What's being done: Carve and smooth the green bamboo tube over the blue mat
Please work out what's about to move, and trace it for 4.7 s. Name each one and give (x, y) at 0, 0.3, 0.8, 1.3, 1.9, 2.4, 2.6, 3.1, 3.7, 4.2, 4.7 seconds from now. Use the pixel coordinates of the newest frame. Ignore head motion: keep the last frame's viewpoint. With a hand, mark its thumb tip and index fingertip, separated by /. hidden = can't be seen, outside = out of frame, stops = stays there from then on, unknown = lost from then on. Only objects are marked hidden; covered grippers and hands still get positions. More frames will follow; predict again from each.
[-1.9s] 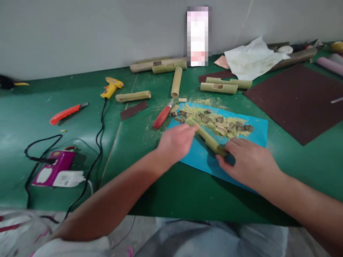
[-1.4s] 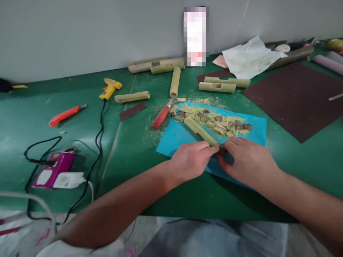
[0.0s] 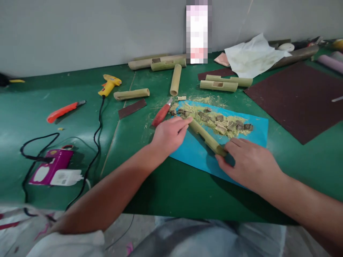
left hand: (189, 127)/(195, 121) (190, 126)/(197, 120) (192, 126)/(200, 121) (193, 127)/(201, 121) (192, 125)/(199, 120) (194, 128)/(201, 124) (194, 127)/(201, 123) (195, 128)/(202, 123) (191, 126)/(199, 121) (189, 123)/(195, 117) (202, 142)/(212, 135)

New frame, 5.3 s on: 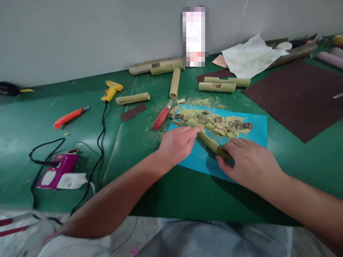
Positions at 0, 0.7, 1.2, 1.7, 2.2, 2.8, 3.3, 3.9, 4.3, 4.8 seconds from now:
left hand: (197, 137)/(204, 131) (196, 137)/(203, 131) (200, 144)/(210, 139) (193, 133)/(200, 127) (201, 145)/(212, 140) (201, 141)/(211, 135) (190, 130)/(197, 124) (191, 132)/(199, 126) (194, 134)/(201, 128) (191, 131)/(198, 126)

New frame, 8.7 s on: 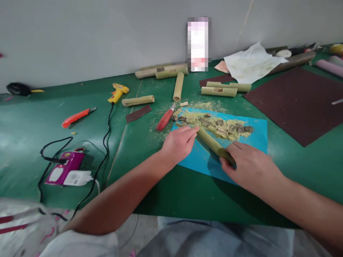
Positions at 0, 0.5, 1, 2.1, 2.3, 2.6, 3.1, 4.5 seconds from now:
left hand: (193, 131)/(198, 127) (191, 129)/(196, 124) (190, 130)/(196, 125) (190, 130)/(197, 125) (189, 126)/(196, 123) (188, 126)/(195, 122) (195, 130)/(199, 127) (198, 135)/(203, 132)

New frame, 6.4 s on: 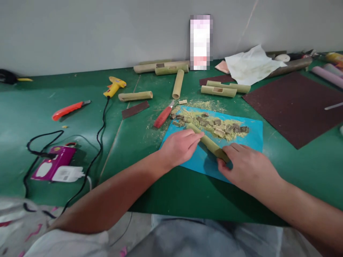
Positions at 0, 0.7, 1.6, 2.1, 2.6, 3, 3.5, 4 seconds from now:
left hand: (197, 138)/(202, 133) (195, 137)/(201, 133) (198, 143)/(205, 139) (191, 131)/(196, 128) (195, 137)/(202, 134) (192, 132)/(197, 130) (198, 137)/(204, 133) (204, 145)/(211, 144)

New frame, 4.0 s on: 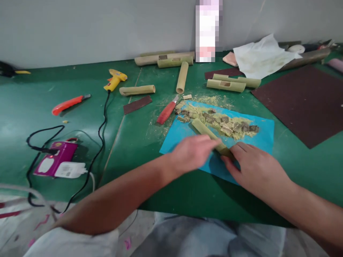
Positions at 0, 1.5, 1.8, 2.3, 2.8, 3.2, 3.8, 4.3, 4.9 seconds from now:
left hand: (209, 142)/(216, 141) (200, 129)/(206, 126) (201, 127)/(207, 125) (200, 130)/(206, 127) (207, 141)/(214, 137) (206, 137)/(211, 133) (202, 133)/(207, 129) (200, 130)/(206, 128) (197, 124)/(202, 121)

